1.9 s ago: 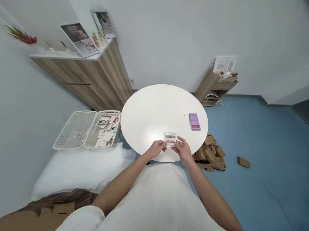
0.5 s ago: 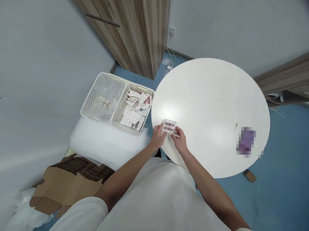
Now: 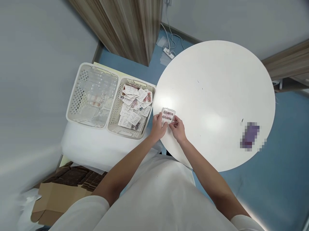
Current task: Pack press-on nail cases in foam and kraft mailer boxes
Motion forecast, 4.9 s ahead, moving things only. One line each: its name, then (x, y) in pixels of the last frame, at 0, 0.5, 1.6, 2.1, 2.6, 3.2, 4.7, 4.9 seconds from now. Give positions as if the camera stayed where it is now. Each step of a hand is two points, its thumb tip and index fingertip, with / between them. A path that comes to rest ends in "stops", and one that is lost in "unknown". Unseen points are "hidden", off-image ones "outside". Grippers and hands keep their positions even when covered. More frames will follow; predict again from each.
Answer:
white foam sheet: hidden hidden hidden hidden (100, 155) (91, 151) (121, 179) (142, 179)
left hand: (166, 123)/(162, 112) (167, 125)/(161, 113) (150, 172)/(146, 162) (131, 184)/(129, 172) (119, 158)/(116, 148) (110, 144)/(114, 143) (129, 166)/(121, 156) (139, 163)/(128, 152)
right hand: (170, 124)/(172, 116) (169, 126)/(176, 116) (169, 171)/(167, 161) (145, 182)/(145, 172) (125, 157)/(119, 152) (121, 152)/(110, 146) (132, 178)/(127, 172) (158, 178)/(143, 173)

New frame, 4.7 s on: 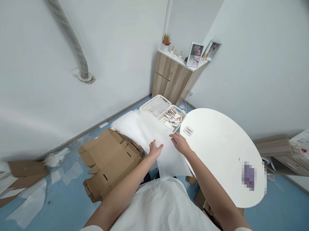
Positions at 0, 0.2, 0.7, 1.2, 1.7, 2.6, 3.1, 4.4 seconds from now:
white foam sheet: (162, 142) (174, 149) (208, 156) (212, 163) (218, 161) (217, 154) (216, 157) (216, 157)
left hand: (162, 144)/(155, 140) (169, 146)/(159, 141) (201, 150)/(191, 138) (203, 166)/(198, 154) (200, 161)/(203, 155) (208, 162)/(209, 155) (207, 160)/(208, 152) (188, 137)/(189, 133)
right hand: (173, 139)/(169, 137) (187, 145)/(178, 141) (226, 165)/(226, 150) (221, 168)/(224, 160) (229, 148)/(224, 147) (215, 165)/(216, 158) (216, 164)/(219, 157) (193, 143)/(194, 137)

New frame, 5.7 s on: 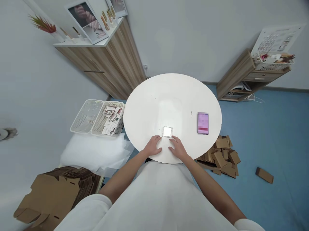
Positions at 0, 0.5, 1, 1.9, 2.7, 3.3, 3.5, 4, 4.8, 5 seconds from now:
white foam sheet: (169, 126) (167, 126) (165, 128) (167, 125) (163, 135) (162, 132) (162, 132) (163, 130) (163, 131) (162, 135)
left hand: (161, 148)/(162, 138) (155, 151)/(157, 145) (151, 144)/(153, 145) (153, 135)/(155, 132) (157, 153)/(159, 148) (155, 148)/(158, 142) (154, 141)/(156, 143) (153, 136)/(151, 139) (157, 146)/(160, 138) (154, 152)/(159, 144)
right hand: (171, 148)/(170, 140) (172, 148)/(171, 149) (168, 157)/(169, 149) (174, 142)/(168, 137) (164, 154)/(163, 148) (164, 147)/(163, 144) (165, 144)/(165, 141) (170, 137)/(167, 135) (163, 147)/(162, 141) (161, 154)/(161, 146)

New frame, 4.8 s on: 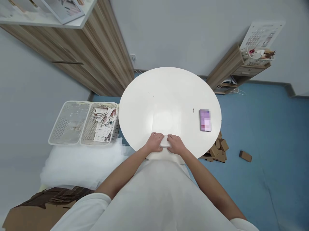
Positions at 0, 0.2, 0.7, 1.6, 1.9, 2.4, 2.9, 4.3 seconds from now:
left hand: (162, 148)/(165, 139) (161, 155)/(164, 146) (161, 147)/(160, 144) (153, 140)/(153, 133) (163, 152)/(167, 143) (162, 152)/(167, 143) (160, 148)/(163, 138) (164, 142)/(167, 132)
right hand: (169, 149)/(167, 142) (168, 156)/(167, 148) (168, 145)/(168, 145) (178, 139)/(180, 133) (177, 142)/(182, 136) (172, 146)/(175, 137) (169, 148)/(167, 141) (174, 132)/(177, 128)

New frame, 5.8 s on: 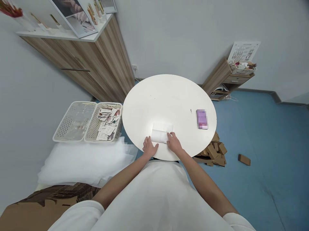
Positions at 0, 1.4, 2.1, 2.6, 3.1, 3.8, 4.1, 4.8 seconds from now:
white foam sheet: (162, 133) (165, 133) (165, 132) (164, 145) (166, 140) (166, 138) (166, 138) (155, 135)
left hand: (158, 145)/(152, 137) (165, 148)/(167, 141) (165, 142)/(167, 135) (163, 156)/(166, 145) (162, 144)/(163, 139) (162, 143)/(160, 138) (162, 143)/(159, 141) (150, 139)/(149, 137)
right hand: (169, 142)/(167, 134) (167, 137)/(167, 135) (167, 146)/(165, 133) (168, 155)/(164, 145) (169, 140)/(168, 142) (171, 149)/(168, 140) (170, 147)/(169, 139) (157, 142)/(159, 135)

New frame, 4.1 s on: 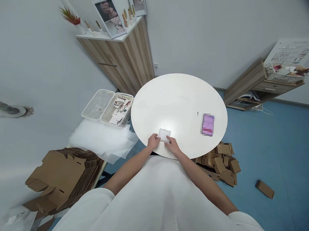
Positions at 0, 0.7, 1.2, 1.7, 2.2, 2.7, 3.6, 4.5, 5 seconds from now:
white foam sheet: (165, 135) (155, 129) (139, 114) (137, 110) stops
left hand: (159, 138)/(158, 135) (150, 132)/(149, 130) (136, 120)/(135, 116) (136, 119)/(133, 112) (136, 128)/(135, 123) (128, 145)/(128, 142) (77, 187)/(74, 180) (67, 187)/(71, 181) (64, 187)/(73, 185)
right hand: (166, 143)/(167, 136) (155, 136)/(159, 130) (138, 119)/(143, 114) (136, 117)/(142, 111) (140, 128)/(145, 123) (131, 140)/(132, 139) (80, 169)/(77, 164) (66, 166)/(67, 163) (72, 194)/(75, 188)

